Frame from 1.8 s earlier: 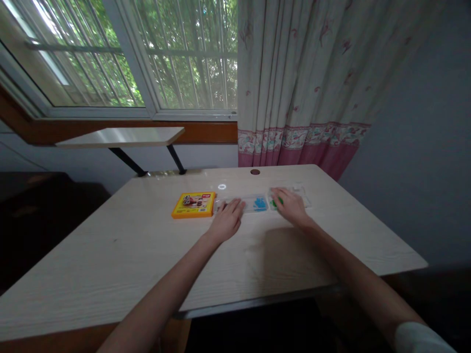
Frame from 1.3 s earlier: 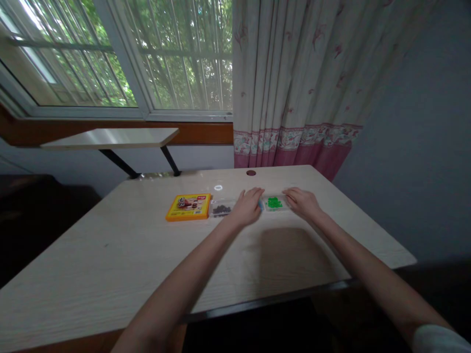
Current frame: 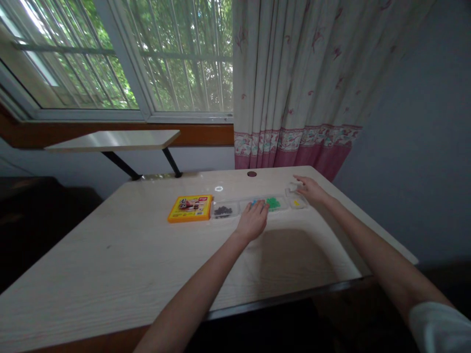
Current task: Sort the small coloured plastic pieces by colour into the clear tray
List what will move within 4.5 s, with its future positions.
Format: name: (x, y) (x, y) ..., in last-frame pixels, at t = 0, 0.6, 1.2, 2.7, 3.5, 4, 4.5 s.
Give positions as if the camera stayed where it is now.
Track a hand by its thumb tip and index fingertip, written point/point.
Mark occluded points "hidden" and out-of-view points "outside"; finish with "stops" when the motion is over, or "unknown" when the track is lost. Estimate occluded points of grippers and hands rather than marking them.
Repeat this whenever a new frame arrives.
yellow toy box: (191, 208) (191, 208) (191, 208) (190, 206) (245, 175) (302, 174) (304, 175)
left hand: (265, 217)/(269, 205) (290, 216)/(291, 202) (294, 215)/(294, 202) (179, 209)/(176, 207) (215, 193)/(213, 193) (216, 207)/(216, 201) (217, 212)/(217, 204)
right hand: (298, 187)/(294, 178) (304, 205)/(298, 199) (304, 206)/(297, 202) (200, 221)/(203, 198) (256, 182)/(261, 168) (313, 175)/(313, 170) (315, 177)/(318, 175)

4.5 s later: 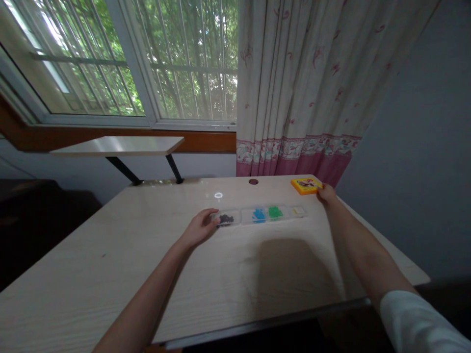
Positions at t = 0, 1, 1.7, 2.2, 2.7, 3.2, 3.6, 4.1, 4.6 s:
clear case of dark pieces: (227, 218) (222, 213) (273, 200) (319, 199) stops
clear case of blue pieces: (254, 215) (254, 215) (254, 215) (254, 215) (254, 215) (254, 214) (250, 215) (283, 198) (331, 214)
left hand: (219, 220)/(218, 211) (217, 219)/(213, 206) (230, 224)/(223, 201) (230, 227)/(234, 220) (230, 226)/(235, 222) (249, 225)/(246, 205) (246, 230)/(241, 207) (243, 227)/(244, 208) (240, 227)/(245, 219)
right hand: (317, 186)/(320, 185) (301, 182)/(302, 177) (284, 200)/(286, 191) (327, 200)/(327, 202) (326, 196)/(327, 198) (299, 192)/(298, 187) (264, 222)/(268, 214) (293, 200)/(298, 193) (343, 213)/(342, 213)

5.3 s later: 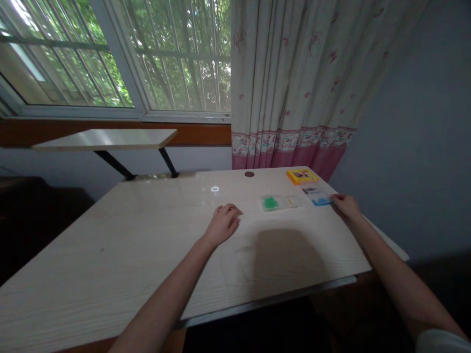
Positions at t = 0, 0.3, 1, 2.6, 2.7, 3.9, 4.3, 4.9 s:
clear case for green pieces: (273, 203) (273, 203) (252, 215) (331, 211) stops
small clear case for yellow pieces: (293, 201) (293, 201) (293, 201) (287, 209) (286, 209) (346, 228) stops
yellow plastic pieces: (291, 201) (291, 201) (291, 201) (284, 212) (282, 212) (341, 229) stops
green plastic pieces: (270, 203) (270, 203) (250, 221) (331, 215) stops
left hand: (237, 220)/(243, 214) (237, 221)/(243, 215) (247, 217)/(243, 207) (283, 216)/(284, 209) (284, 218)/(284, 210) (238, 221)/(239, 214) (237, 215)/(234, 208) (237, 211)/(226, 200)
right hand: (331, 197)/(333, 198) (311, 193)/(314, 184) (259, 228)/(255, 201) (334, 203)/(339, 200) (329, 202)/(334, 197) (353, 226)/(355, 231) (331, 202)/(337, 194) (249, 210)/(254, 198)

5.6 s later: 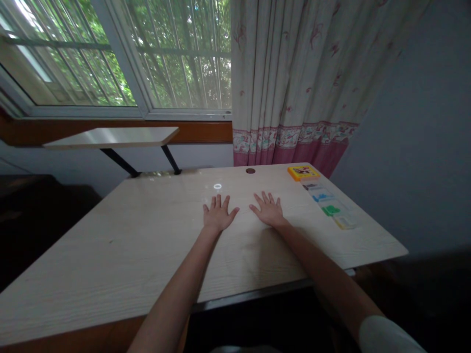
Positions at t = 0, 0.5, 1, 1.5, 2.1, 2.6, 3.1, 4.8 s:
clear case for green pieces: (332, 208) (332, 208) (332, 208) (332, 208) (332, 208) (332, 208) (332, 208) (309, 209)
green plastic pieces: (331, 210) (331, 210) (331, 210) (331, 210) (331, 210) (331, 210) (331, 210) (310, 213)

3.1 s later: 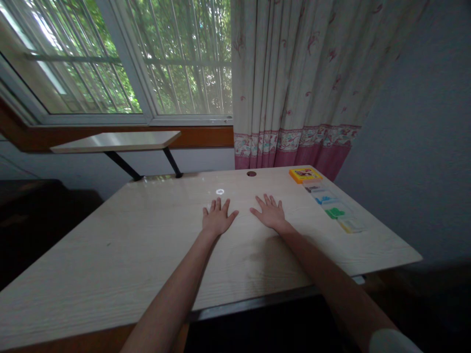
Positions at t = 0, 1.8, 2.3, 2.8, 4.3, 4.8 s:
yellow toy box: (305, 175) (305, 175) (305, 175) (301, 176) (231, 184) (231, 184)
clear case of dark pieces: (313, 187) (313, 187) (311, 188) (308, 188) (236, 199) (236, 199)
clear case of blue pieces: (324, 198) (324, 198) (324, 198) (318, 199) (242, 211) (242, 211)
clear case for green pieces: (336, 211) (312, 212) (290, 215) (273, 213) (181, 206) (181, 206)
small clear case for yellow pieces: (351, 225) hidden (301, 230) (284, 226) (176, 205) (175, 205)
green plastic pieces: (336, 213) (313, 216) (289, 218) (275, 217) (192, 206) (192, 206)

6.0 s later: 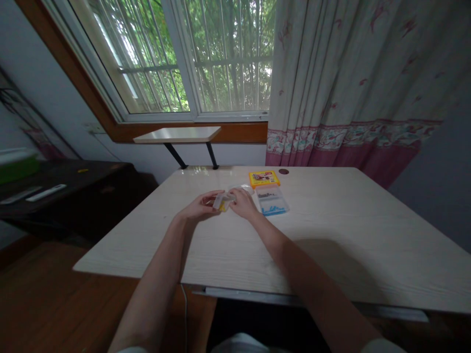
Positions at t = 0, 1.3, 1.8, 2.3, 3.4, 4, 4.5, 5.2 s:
clear case for green pieces: (230, 191) (230, 191) (228, 190) (210, 190) (210, 196) (216, 188) (206, 190) (177, 191)
small clear case for yellow pieces: (223, 200) (205, 193) (210, 192) hidden hidden hidden hidden (210, 190)
green plastic pieces: (233, 194) (233, 194) (227, 192) (217, 197) (225, 205) stops
left hand: (217, 210)/(224, 193) (204, 190)/(197, 186) (210, 194)/(209, 189) (228, 201)/(214, 177) (226, 204)/(222, 182) (211, 193)/(211, 187) (223, 194)/(218, 185) (182, 190)/(168, 185)
right hand: (234, 202)/(228, 194) (237, 197)/(234, 188) (237, 193)/(233, 184) (226, 195)/(224, 184) (230, 200)/(227, 189) (237, 196)/(233, 186) (230, 200)/(220, 185) (265, 201)/(263, 198)

